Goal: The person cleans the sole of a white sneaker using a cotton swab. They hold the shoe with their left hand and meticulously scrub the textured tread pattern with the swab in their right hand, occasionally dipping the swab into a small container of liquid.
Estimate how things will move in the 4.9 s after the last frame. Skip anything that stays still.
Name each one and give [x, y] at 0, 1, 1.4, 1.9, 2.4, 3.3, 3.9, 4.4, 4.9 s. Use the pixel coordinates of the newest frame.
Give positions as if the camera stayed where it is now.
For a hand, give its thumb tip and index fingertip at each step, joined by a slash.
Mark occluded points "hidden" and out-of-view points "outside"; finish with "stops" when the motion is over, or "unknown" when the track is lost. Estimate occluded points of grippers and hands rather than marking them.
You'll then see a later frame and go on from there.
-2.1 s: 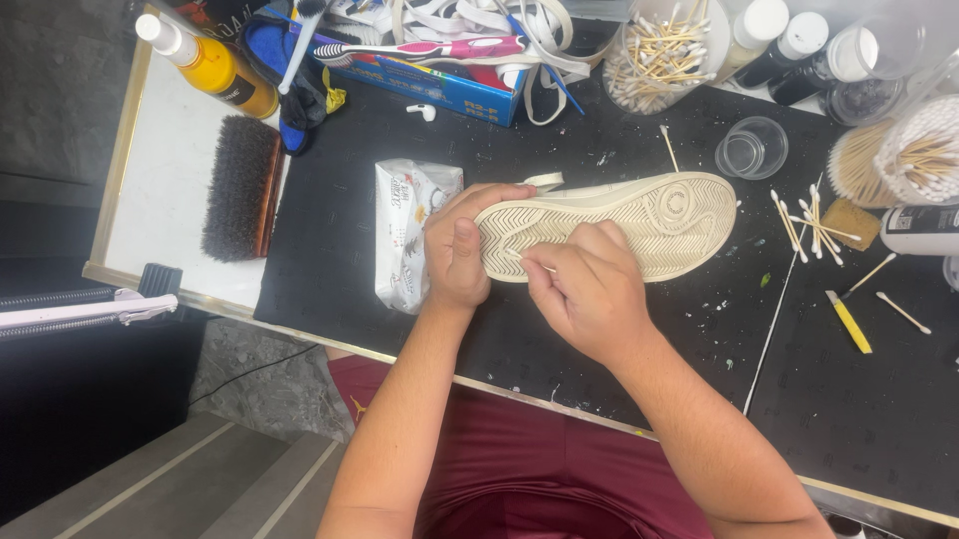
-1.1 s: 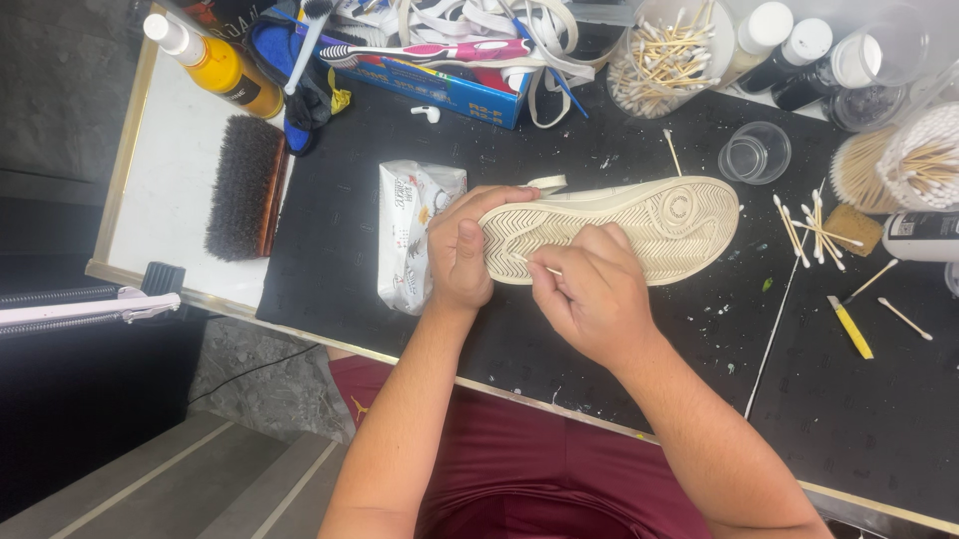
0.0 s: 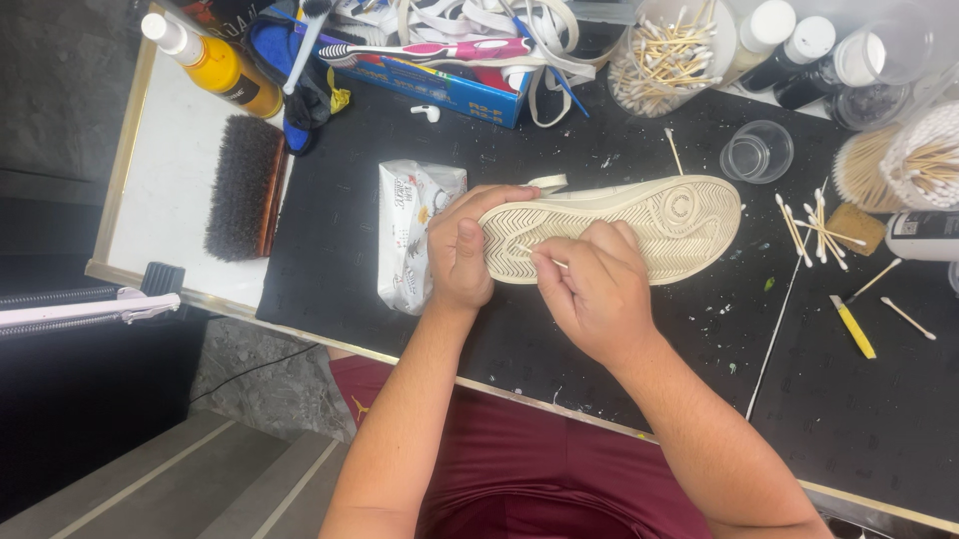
cotton swab: [547, 258] [557, 267] [809, 166] [782, 155] [559, 258] [552, 231] [553, 231] [551, 236] [548, 239]
right hand: [535, 263]/[536, 260] [586, 281]/[567, 256] [805, 160]/[827, 155] [778, 140]/[795, 122] [570, 268]/[584, 265] [557, 240]/[547, 229] [551, 241]/[547, 228] stops

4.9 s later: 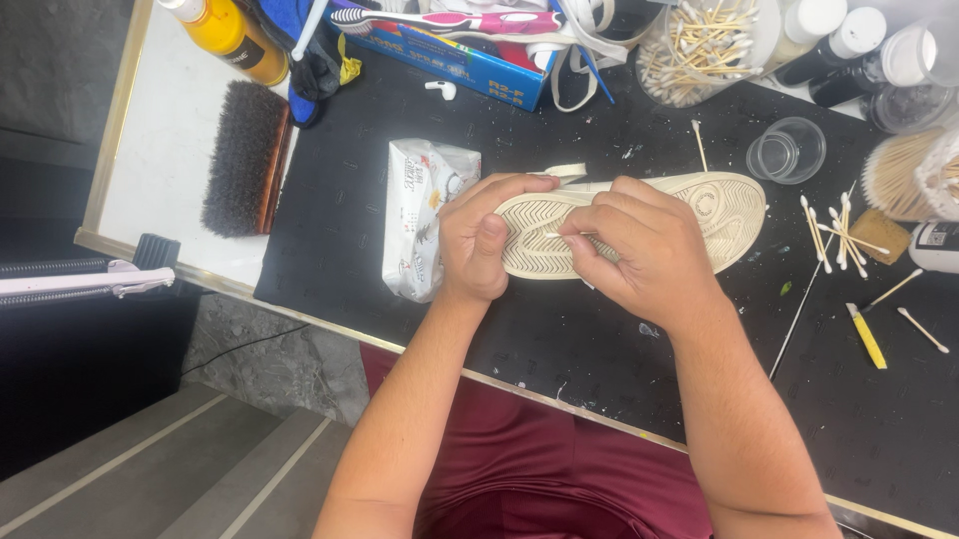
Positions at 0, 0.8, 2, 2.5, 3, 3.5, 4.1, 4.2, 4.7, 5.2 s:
cotton swab: [572, 235] [566, 247] [563, 244] [823, 172] [819, 166] [576, 244] [570, 247] [563, 251] [562, 252] [557, 256]
right hand: [574, 242]/[569, 229] [561, 243]/[563, 239] [557, 245]/[556, 240] [807, 167]/[807, 164] [809, 159]/[810, 160] [570, 247]/[571, 236] [561, 250]/[565, 244] [559, 250]/[562, 245] [557, 252]/[558, 245] [548, 256]/[552, 248]

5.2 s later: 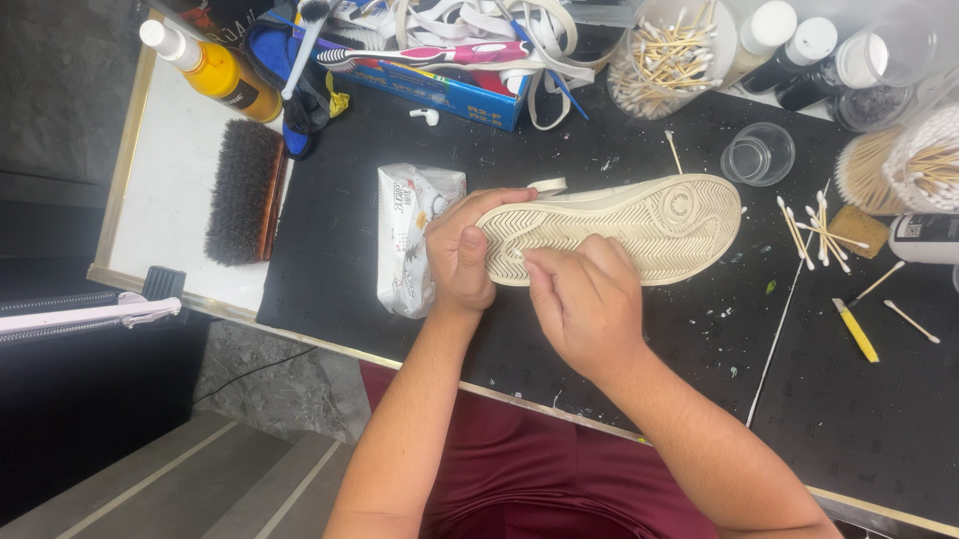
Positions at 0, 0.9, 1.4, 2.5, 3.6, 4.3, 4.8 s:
cotton swab: [536, 265] [537, 260] [534, 261] [549, 258] [795, 153] [572, 261] [554, 265]
right hand: [529, 265]/[531, 257] [527, 263]/[528, 257] [529, 262]/[528, 253] [540, 260]/[541, 257] [788, 150]/[793, 156] [560, 262]/[558, 254] [542, 268]/[546, 258]

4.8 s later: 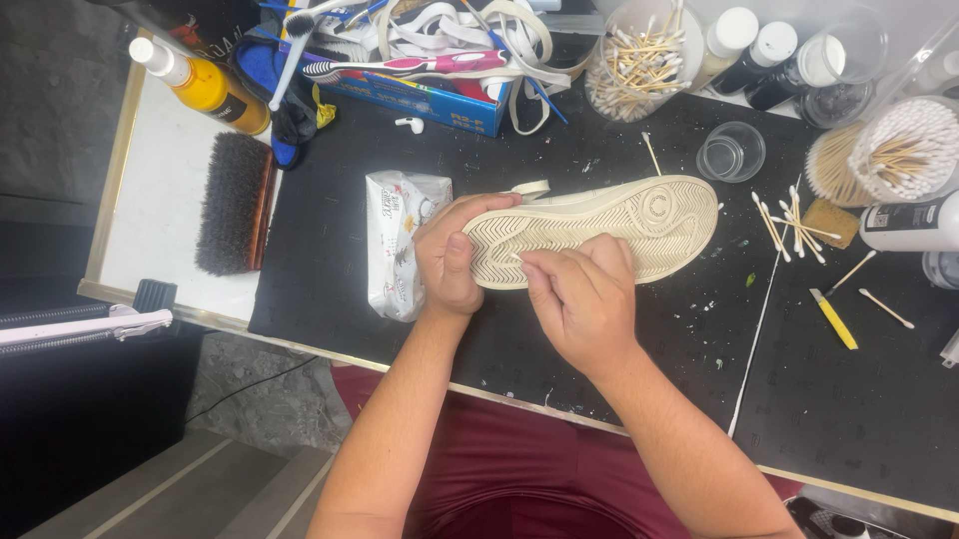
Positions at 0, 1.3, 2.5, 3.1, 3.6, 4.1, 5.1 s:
cotton swab: [535, 265] [527, 271] [530, 258] [539, 247] [542, 238] [531, 233] [528, 247]
right hand: [524, 269]/[526, 259] [522, 272]/[521, 263] [530, 262]/[529, 255] [537, 254]/[537, 242] [531, 238]/[532, 229] [518, 231]/[522, 220] [516, 247]/[522, 242]

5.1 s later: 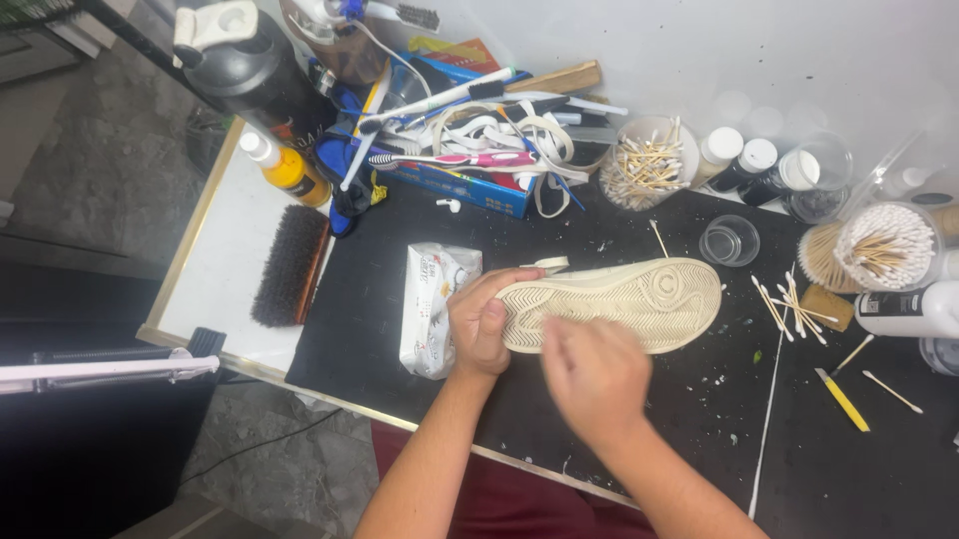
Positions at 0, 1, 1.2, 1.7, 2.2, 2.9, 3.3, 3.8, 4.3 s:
cotton swab: [550, 319] [565, 320] [561, 321] [562, 319] [706, 311] [743, 257] [584, 324] [569, 326] [558, 334]
right hand: [540, 319]/[545, 314] [557, 311]/[563, 312] [552, 318]/[556, 313] [552, 310]/[555, 305] [694, 312]/[696, 305] [732, 253]/[740, 253] [573, 329]/[576, 318] [560, 328]/[565, 321] [553, 329]/[558, 327]

